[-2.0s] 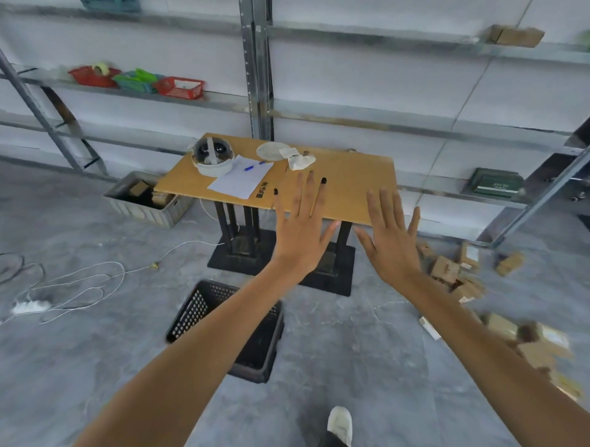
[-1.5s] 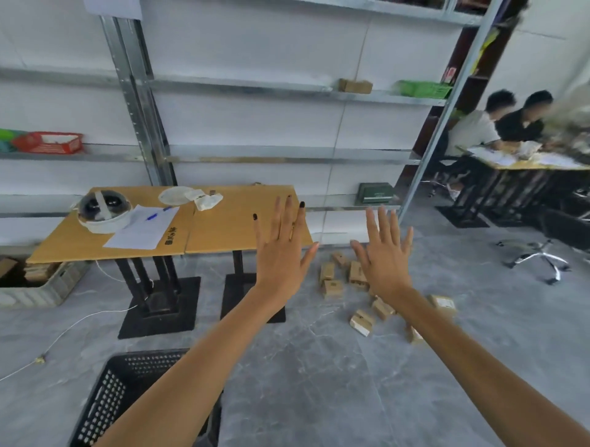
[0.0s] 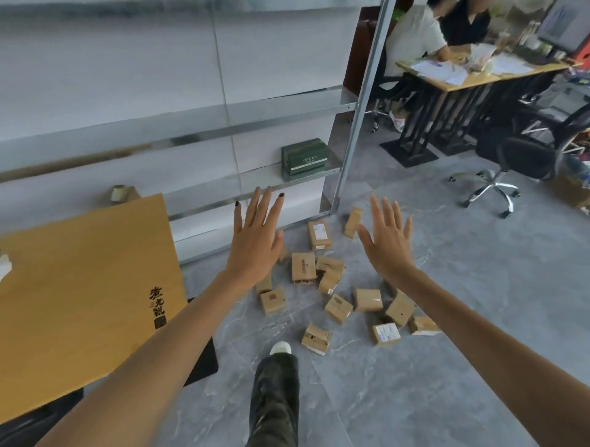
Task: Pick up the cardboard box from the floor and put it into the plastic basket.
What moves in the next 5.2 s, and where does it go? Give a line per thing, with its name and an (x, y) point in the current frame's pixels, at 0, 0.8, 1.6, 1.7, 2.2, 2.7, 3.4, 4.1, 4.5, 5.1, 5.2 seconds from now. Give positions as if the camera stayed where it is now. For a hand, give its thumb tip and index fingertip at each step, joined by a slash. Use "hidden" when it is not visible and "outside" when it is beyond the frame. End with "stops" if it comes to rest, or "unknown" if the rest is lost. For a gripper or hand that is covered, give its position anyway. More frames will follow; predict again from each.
cardboard box with torn label marked 50: (303, 267) (303, 267) (302, 261) (305, 247) (326, 80) outside (268, 86) (110, 250) outside outside outside
left hand: (279, 227)/(279, 193) (286, 240)/(281, 243) (299, 262)/(292, 263) (298, 244)/(293, 246) (306, 55)/(312, 63) (283, 0)/outside (232, 81)/(188, 48) outside unknown
right hand: (358, 223)/(373, 197) (326, 235)/(324, 238) (311, 259)/(311, 259) (313, 247)/(315, 243) (348, 68)/(350, 61) (333, 12)/outside (299, 74)/(306, 67) (152, 168)/(164, 159) outside outside outside

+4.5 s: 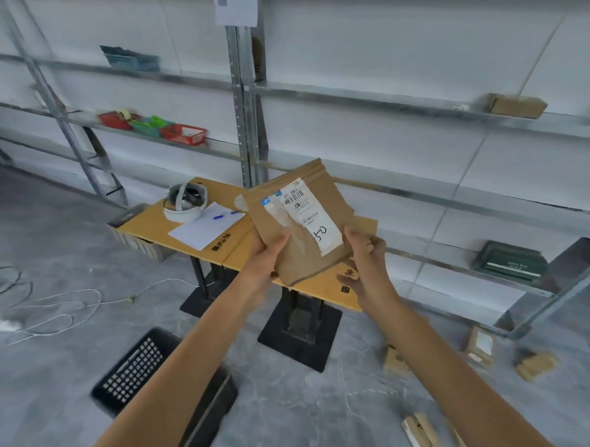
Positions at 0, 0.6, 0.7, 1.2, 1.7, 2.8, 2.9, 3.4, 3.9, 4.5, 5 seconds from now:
cardboard box with torn label marked 50: (301, 221) (226, 215) (221, 209) (193, 198) (143, 203) (127, 338) (130, 346) (154, 367) (160, 366) (152, 357) (152, 357)
left hand: (289, 229)/(275, 213) (201, 203)/(198, 205) (197, 194)/(199, 196) (164, 189)/(167, 195) (120, 194)/(129, 193) (107, 340)/(116, 333) (117, 343)/(121, 342) (138, 375)/(139, 379) (145, 377)/(147, 378) (149, 353)/(151, 355) (158, 292)/(164, 290)
right hand: (346, 226)/(355, 234) (255, 217)/(257, 224) (250, 207)/(253, 216) (216, 196)/(220, 202) (158, 210)/(165, 215) (128, 354)/(138, 355) (131, 362)/(139, 363) (156, 379)/(166, 377) (151, 384)/(173, 377) (165, 367)/(175, 361) (164, 302)/(175, 296)

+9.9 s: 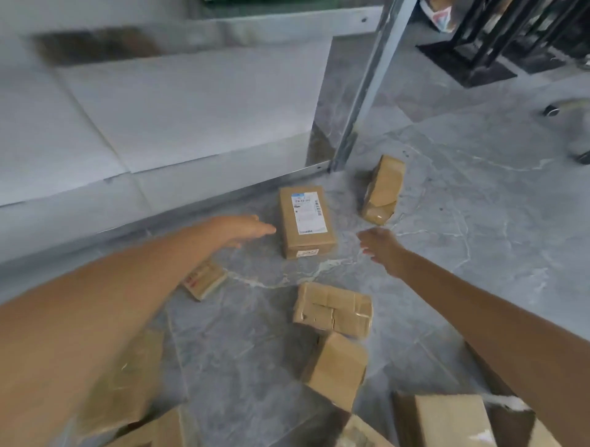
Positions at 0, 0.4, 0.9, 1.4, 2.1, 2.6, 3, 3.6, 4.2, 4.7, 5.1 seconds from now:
cardboard box with blue-white label and 6922 sticker: (307, 221) (303, 234) (298, 211) (393, 74) hidden hidden hidden hidden hidden hidden hidden
left hand: (272, 229)/(256, 220) (291, 247)/(282, 248) (302, 222)/(294, 224) unknown
right hand: (358, 234)/(355, 240) (317, 255)/(325, 255) (324, 211)/(321, 219) outside/(402, 86) unknown

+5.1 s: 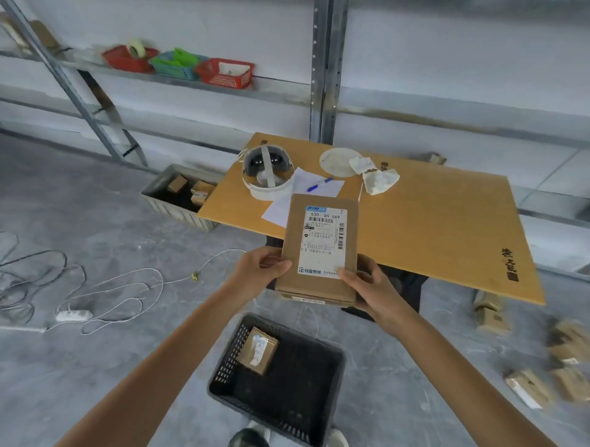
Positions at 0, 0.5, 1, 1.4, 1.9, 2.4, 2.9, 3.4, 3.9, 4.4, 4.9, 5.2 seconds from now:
cardboard box with blue-white label and 6922 sticker: (319, 249) (271, 280) (274, 354) (279, 364) (283, 359) (283, 359) (276, 341) (276, 341) hidden hidden hidden hidden
left hand: (289, 260)/(287, 251) (253, 292)/(255, 283) (259, 368)/(260, 357) (267, 380)/(261, 383) (264, 377)/(263, 372) (267, 371)/(265, 373) (273, 333)/(274, 336) (291, 192)/(297, 192) (558, 258)/(548, 238) outside outside outside
right hand: (336, 271)/(348, 254) (289, 302)/(298, 297) (283, 372)/(290, 371) (286, 376)/(293, 378) (286, 380)/(292, 371) (292, 385)/(300, 371) (296, 347)/(295, 343) (320, 203)/(310, 195) outside outside outside outside

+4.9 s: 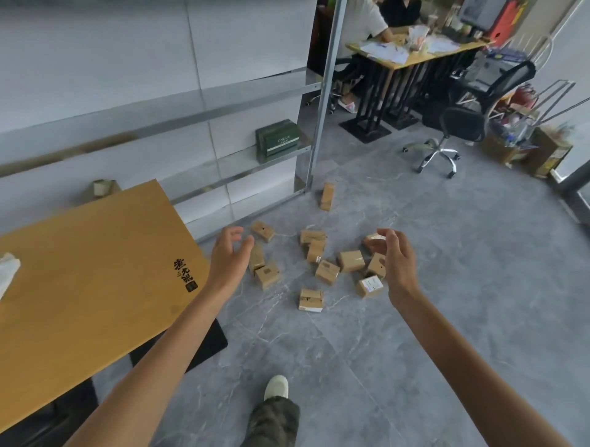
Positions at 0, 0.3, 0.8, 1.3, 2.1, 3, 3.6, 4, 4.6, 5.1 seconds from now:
taped cardboard box with large barcode label: (256, 257) (256, 257) (256, 257) (256, 257) (254, 254) (282, 84) (304, 91) (290, 152) (172, 340) (133, 428)
left hand: (250, 234)/(244, 226) (259, 204)/(252, 203) (267, 167)/(259, 176) (262, 190)/(254, 199) (260, 255)/(251, 258) (282, 83)/(262, 66) (309, 83)/(287, 73) (299, 147)/(269, 146) (146, 396)/(112, 396) outside
right hand: (389, 232)/(375, 232) (368, 198)/(358, 200) (355, 163)/(352, 174) (326, 184)/(324, 189) (263, 254)/(262, 255) (290, 75)/(282, 86) (327, 75)/(312, 74) (316, 135)/(303, 132) (199, 330)/(187, 308) (155, 423)/(151, 386)

